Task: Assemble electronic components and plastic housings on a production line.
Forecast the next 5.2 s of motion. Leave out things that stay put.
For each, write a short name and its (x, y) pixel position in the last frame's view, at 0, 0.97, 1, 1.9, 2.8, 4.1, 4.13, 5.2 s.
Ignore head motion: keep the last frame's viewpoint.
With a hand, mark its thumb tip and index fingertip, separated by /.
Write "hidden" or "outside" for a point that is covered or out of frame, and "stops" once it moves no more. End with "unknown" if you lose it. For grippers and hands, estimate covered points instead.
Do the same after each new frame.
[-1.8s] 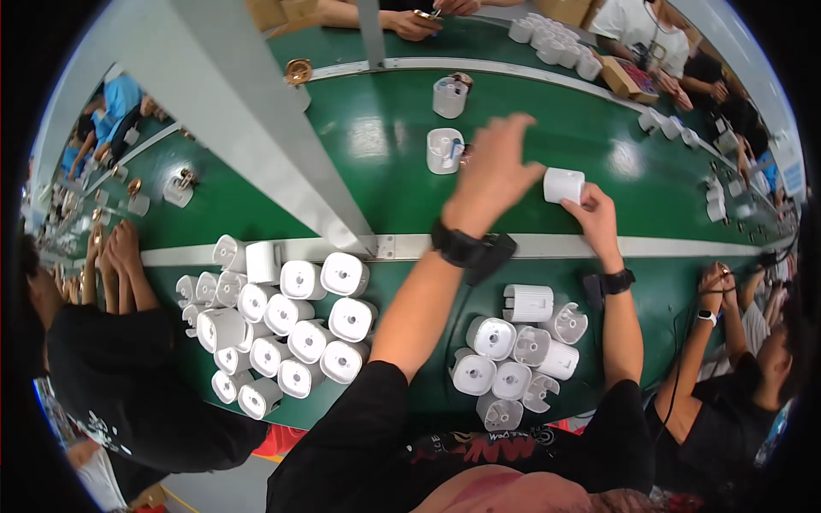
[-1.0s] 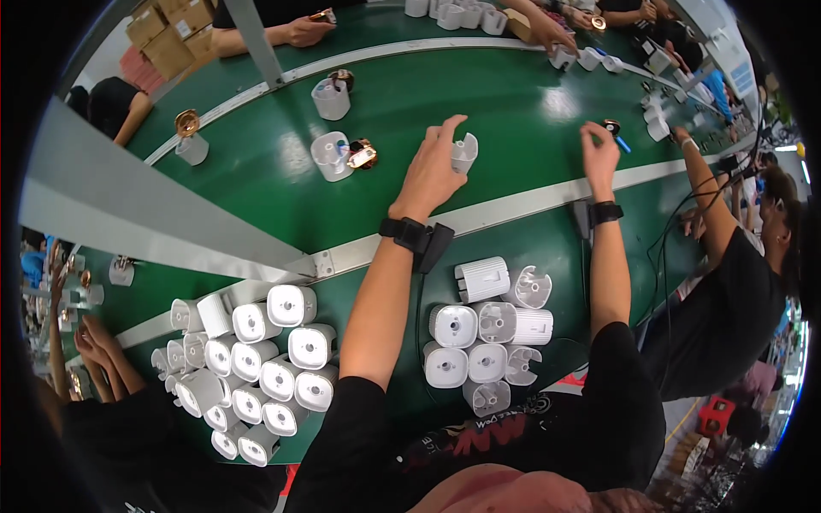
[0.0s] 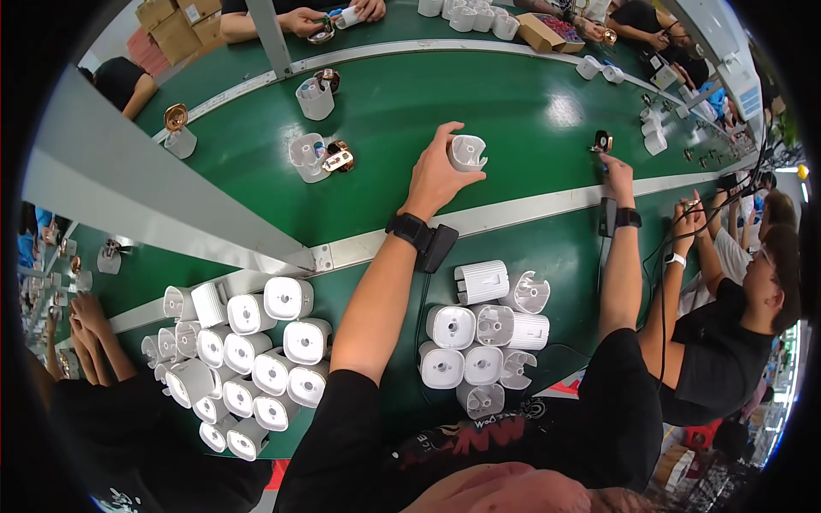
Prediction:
white plastic housing: (467, 153) (486, 172) (487, 173) (482, 180) (499, 186) (330, 161) stops
gold cap assembly with blue battery: (602, 145) (515, 135) (514, 136) (476, 169) (476, 161) (340, 130) stops
left hand: (473, 175)/(456, 129) (480, 198)/(484, 154) (481, 200)/(485, 156) (469, 199)/(482, 160) (477, 195)/(483, 159) (453, 132)/(443, 121) (457, 135)/(448, 127) (449, 166)/(449, 160)
right hand: (594, 158)/(592, 154) (500, 158)/(502, 149) (500, 159)/(502, 150) (492, 176)/(488, 162) (478, 193)/(488, 160) (545, 164)/(543, 162) stops

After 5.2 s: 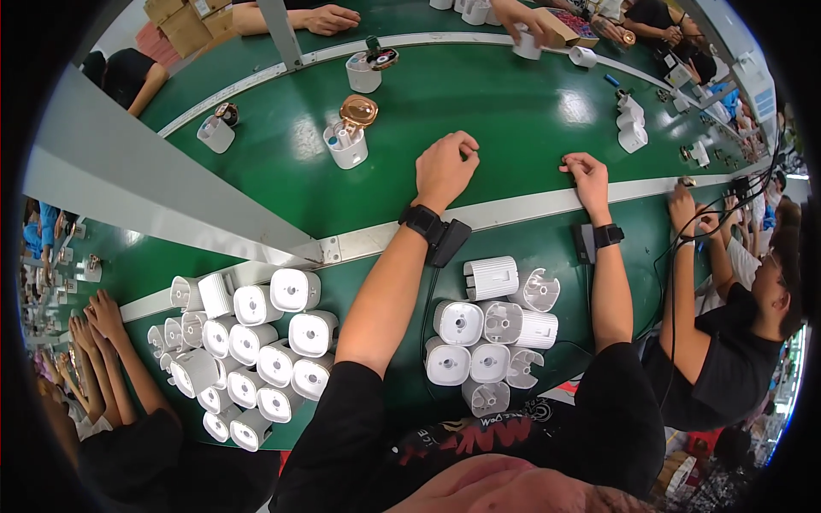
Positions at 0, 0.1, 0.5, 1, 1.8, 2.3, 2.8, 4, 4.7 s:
white plastic housing: (632, 137) (632, 137) (632, 137) (632, 137) (632, 137) (619, 136) (530, 148) (513, 153) (508, 154)
gold cap assembly with blue battery: hidden hidden (651, 146) (651, 146) (651, 146) (651, 146) (651, 146) (623, 146) (615, 146)
left hand: (472, 156)/(472, 150) (471, 155)/(471, 149) (461, 152)/(461, 146) (454, 151)/(453, 147) (457, 147)/(456, 142) (468, 148)/(468, 143) (503, 150)/(486, 129) (496, 181)/(487, 144) (498, 183)/(487, 145)
right hand: (569, 160)/(566, 159) (570, 160)/(567, 159) (569, 160)/(565, 159) (568, 160)/(565, 160) (592, 155)/(604, 141) (602, 153)/(616, 143) (525, 176)/(525, 168) (630, 173)/(634, 170) (618, 168)/(622, 163)

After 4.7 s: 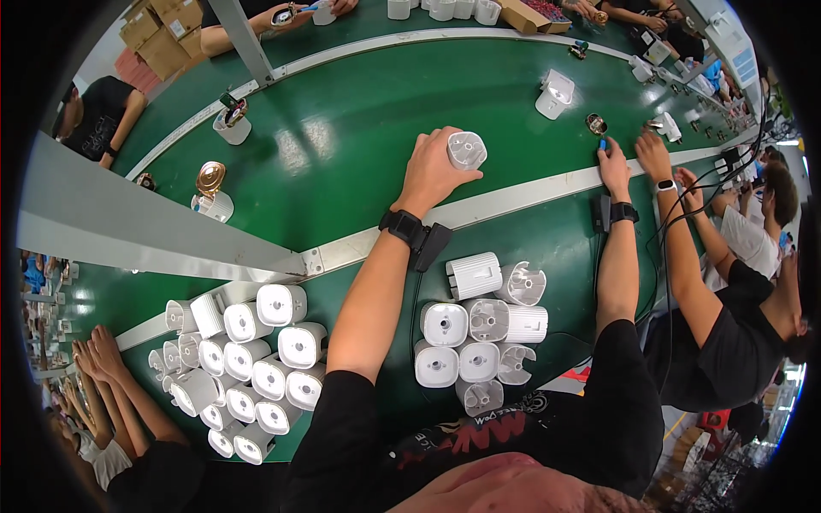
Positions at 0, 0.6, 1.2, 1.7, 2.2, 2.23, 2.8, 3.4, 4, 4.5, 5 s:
white plastic housing: (466, 151) (470, 149) (483, 156) (480, 154) (482, 151) (483, 152) (480, 159) (382, 121) (283, 171) stops
gold cap assembly with blue battery: (598, 127) (550, 130) (530, 120) (507, 140) (516, 137) (516, 137) (507, 136) (388, 102) (350, 110) stops
white plastic housing: (552, 103) (552, 103) (552, 103) (552, 103) (552, 103) (552, 103) (552, 103) (495, 113) (456, 141) (451, 138) (469, 146)
gold cap assembly with blue battery: hidden (619, 121) (619, 121) (619, 121) (619, 121) (619, 121) (619, 121) (619, 121) (595, 118) (586, 120) (550, 129)
left hand: (477, 176)/(462, 139) (480, 173)/(465, 135) (489, 181)/(479, 141) (492, 177)/(481, 141) (500, 168)/(487, 139) (502, 169)/(488, 140) (491, 167)/(472, 139) (416, 116)/(377, 91) (470, 156)/(452, 120) (468, 153)/(455, 118) (479, 167)/(473, 123)
right hand: (603, 148)/(607, 143) (556, 126)/(545, 127) (510, 147)/(518, 140) (494, 163)/(500, 144) (486, 184)/(490, 131) (489, 182)/(491, 132) (495, 181)/(487, 129) (504, 132)/(510, 119) (585, 124)/(587, 119) (593, 141)/(598, 136) (544, 126)/(531, 118)

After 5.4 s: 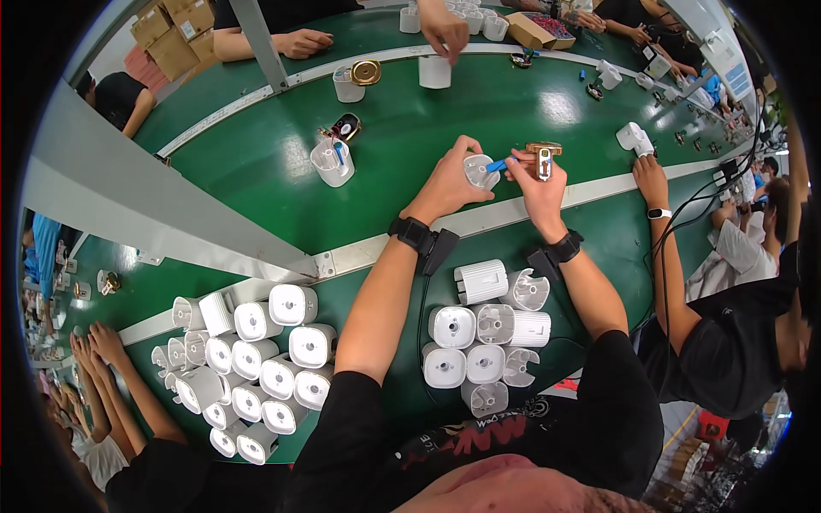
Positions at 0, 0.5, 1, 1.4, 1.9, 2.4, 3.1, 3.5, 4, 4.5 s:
white plastic housing: (481, 172) (487, 174) (476, 174) (468, 178) (413, 137) (402, 133) (364, 154) stops
gold cap assembly with blue battery: (540, 158) (525, 157) (505, 166) (491, 171) (415, 123) (383, 129) (338, 145) stops
white plastic housing: (630, 136) (630, 136) (630, 136) (630, 136) (630, 136) (606, 133) (462, 148) (458, 146) (456, 151) (445, 150)
white plastic housing: (643, 146) (643, 146) (643, 146) (643, 146) (643, 146) (643, 146) (643, 146) (643, 146) (605, 145) (593, 159)
left hand: (490, 196)/(480, 156) (493, 200)/(483, 158) (483, 199)/(475, 160) (472, 204)/(473, 167) (419, 151)/(391, 125) (402, 127)/(355, 106) (460, 163)/(440, 128) (450, 169)/(443, 129) (455, 172)/(447, 133) (457, 167)/(442, 130)
right hand: (508, 161)/(511, 151) (502, 168)/(507, 152) (483, 202)/(483, 166) (477, 207)/(478, 183) (538, 154)/(542, 136) (596, 143)/(607, 137) (535, 158)/(533, 152) (607, 166)/(623, 154) (594, 163)/(604, 144) (595, 162)/(610, 152)

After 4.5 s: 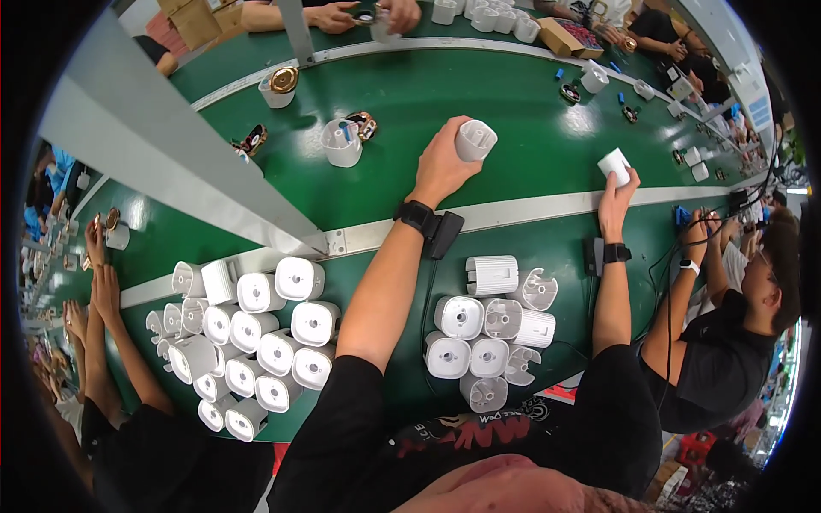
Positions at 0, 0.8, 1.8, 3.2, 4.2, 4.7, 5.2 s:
white plastic housing: (475, 140) (458, 134) (473, 140) (493, 145) (502, 150) (492, 158) (485, 153)
white plastic housing: (616, 168) (572, 204) (513, 241) stops
left hand: (477, 160)/(466, 122) (476, 154)/(456, 118) (484, 161)/(471, 124) (498, 167)/(486, 129) (511, 166)/(508, 129) (497, 174)/(497, 142) (491, 169)/(486, 131)
right hand: (611, 172)/(627, 164) (603, 187)/(589, 189) (585, 182)/(583, 192) (585, 182)/(583, 194) (586, 181)/(583, 192) (584, 182)/(583, 191) (635, 166)/(645, 167)

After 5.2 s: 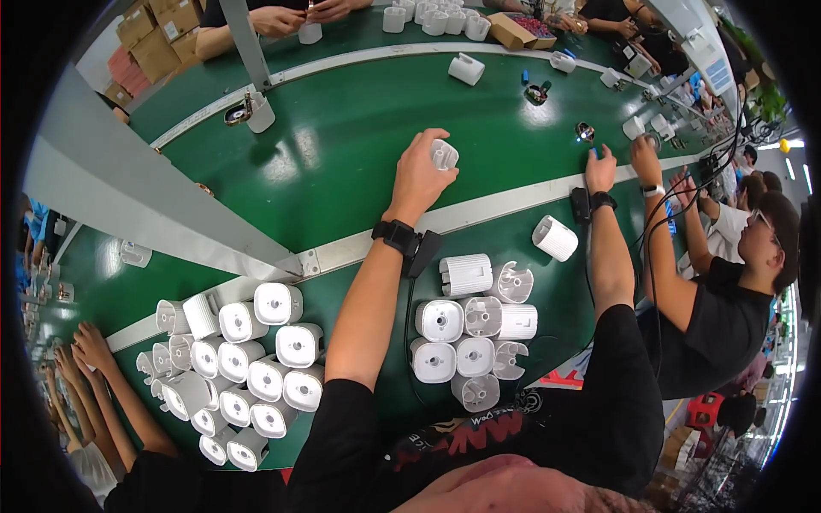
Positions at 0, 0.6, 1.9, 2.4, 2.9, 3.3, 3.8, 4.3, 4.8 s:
white plastic housing: (443, 156) (432, 159) (471, 168) (456, 167) (439, 168) (424, 163) (329, 139) (325, 149) (325, 149)
gold cap assembly with blue battery: (586, 136) (541, 143) (502, 142) (480, 153) (465, 159) (459, 164) (324, 119) (333, 123) (333, 123)
left hand: (453, 172)/(444, 135) (428, 186)/(423, 131) (475, 193)/(468, 151) (458, 194)/(454, 154) (446, 196)/(442, 156) (433, 193)/(430, 152) (359, 143)/(316, 125) (428, 137)/(421, 129) (440, 165)/(438, 159)
right hand: (598, 148)/(608, 148) (552, 142)/(538, 138) (488, 158)/(489, 154) (476, 167)/(473, 161) (465, 169)/(462, 165) (469, 167)/(463, 162) (525, 155)/(524, 157) stops

